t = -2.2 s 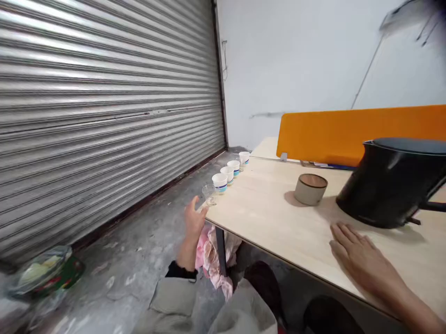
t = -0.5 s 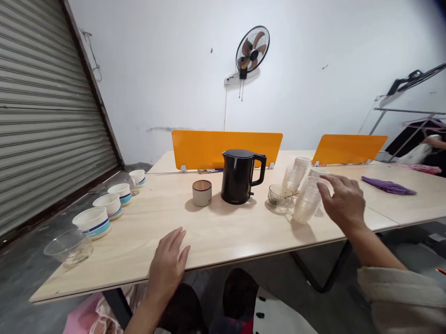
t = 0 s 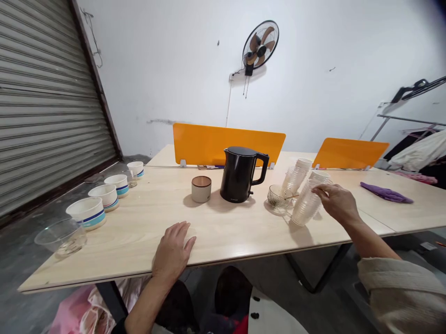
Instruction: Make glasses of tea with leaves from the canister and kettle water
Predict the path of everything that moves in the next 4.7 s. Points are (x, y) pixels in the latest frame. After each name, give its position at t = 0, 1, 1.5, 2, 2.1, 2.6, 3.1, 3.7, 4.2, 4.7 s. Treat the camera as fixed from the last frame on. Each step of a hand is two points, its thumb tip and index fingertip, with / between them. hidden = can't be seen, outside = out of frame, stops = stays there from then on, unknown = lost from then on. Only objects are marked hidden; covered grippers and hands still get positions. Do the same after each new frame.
clear plastic cup: (317, 184) (259, 199) (201, 209) stops
beige ceramic tea canister: (201, 191) (201, 191) (201, 191) (201, 191) (201, 191) (199, 189) (210, 178) (202, 235) (198, 236) (203, 235)
round wooden lid: (201, 181) (201, 181) (201, 181) (201, 181) (201, 181) (200, 179) (216, 169) (205, 227) (201, 228) (216, 213)
left hand: (192, 236)/(191, 225) (189, 235)/(189, 223) (190, 234)/(190, 224) (190, 235)/(189, 225) (190, 235)/(189, 225) (191, 234)/(189, 223) (189, 234)/(188, 222) (206, 255)/(193, 221) (208, 245)/(194, 216) (209, 250)/(194, 221)
right hand: (314, 188)/(313, 190) (265, 196)/(261, 196) (200, 212)/(198, 218) (211, 194)/(210, 186) (211, 185)/(212, 178) (195, 183)/(200, 172) (208, 173)/(215, 159) (198, 239)/(201, 210) (191, 235)/(196, 211) (212, 214)/(214, 198)

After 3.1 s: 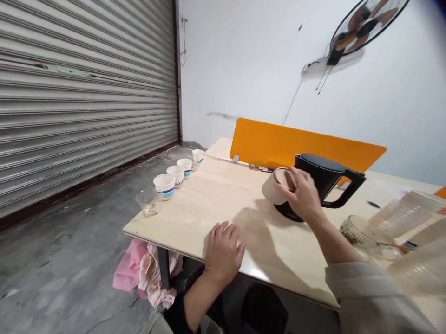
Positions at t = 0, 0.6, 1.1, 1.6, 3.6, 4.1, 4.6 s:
beige ceramic tea canister: (277, 188) (258, 251) (253, 250) (255, 249) stops
round wooden lid: (285, 180) (264, 245) (259, 243) (284, 235) (312, 257) stops
long gold spoon: (387, 245) (387, 245) (387, 245) (387, 245) (369, 238) (364, 237) (388, 241)
left hand: (241, 242)/(242, 229) (261, 278)/(251, 232) (262, 265)/(251, 226) (262, 271)/(250, 230) (258, 268)/(246, 231) (260, 269)/(250, 231) (263, 272)/(249, 230)
right hand: (277, 183)/(286, 168) (258, 256)/(264, 225) (251, 250)/(259, 223) (285, 239)/(285, 217) (360, 235)/(353, 235) (371, 230)/(360, 233) (432, 256)/(414, 249)

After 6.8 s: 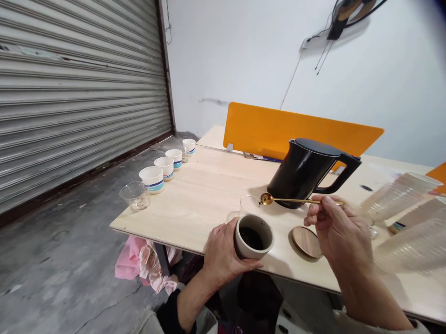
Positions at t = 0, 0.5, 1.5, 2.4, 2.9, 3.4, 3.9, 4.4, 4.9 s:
beige ceramic tea canister: (252, 238) (253, 238) (250, 240) (252, 240) (244, 240) (248, 244) (240, 175) (250, 183) (249, 183)
round wooden lid: (307, 242) (307, 242) (307, 242) (301, 231) (249, 234) (252, 234) (240, 165) (252, 174) (251, 174)
long gold spoon: (294, 200) (280, 204) (368, 225) (368, 227) (368, 227) hidden hidden hidden hidden
left hand: (262, 264)/(241, 219) (261, 264)/(241, 219) (255, 260)/(242, 219) (259, 265)/(242, 220) (255, 255)/(243, 219) (257, 263)/(240, 219) (247, 181)/(235, 164) (256, 191)/(249, 171) (239, 185)/(236, 176)
right hand: (324, 198)/(315, 198) (297, 205)/(289, 206) (370, 224)/(374, 219) (291, 234)/(293, 215) (239, 247)/(239, 215) (271, 249)/(277, 207) (285, 246)/(281, 235) (276, 238)/(273, 225) (258, 228)/(255, 214)

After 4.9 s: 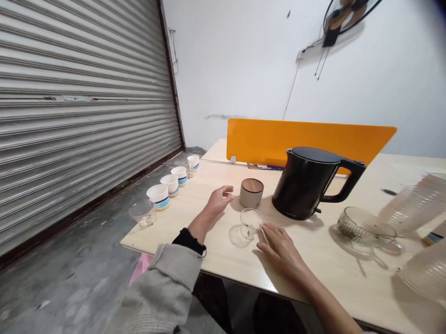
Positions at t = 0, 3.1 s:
black electric kettle: (305, 183) (347, 263)
left hand: (239, 198)/(236, 188) (303, 277)/(294, 237)

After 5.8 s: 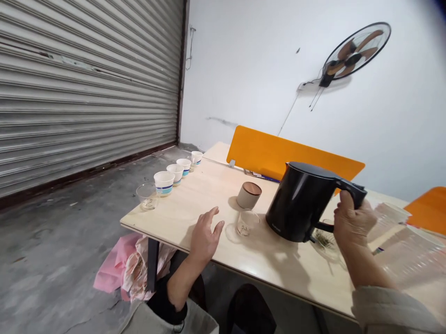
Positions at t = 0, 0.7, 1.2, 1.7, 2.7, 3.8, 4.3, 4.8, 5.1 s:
left hand: (222, 221)/(220, 208) (221, 224)/(221, 212) (222, 225)/(221, 212) (239, 240)/(230, 218) stops

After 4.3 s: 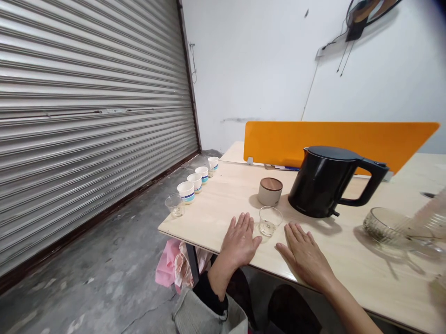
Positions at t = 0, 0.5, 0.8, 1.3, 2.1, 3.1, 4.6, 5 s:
long gold spoon: hidden hidden hidden hidden (414, 238) (432, 230) (276, 217) (277, 216)

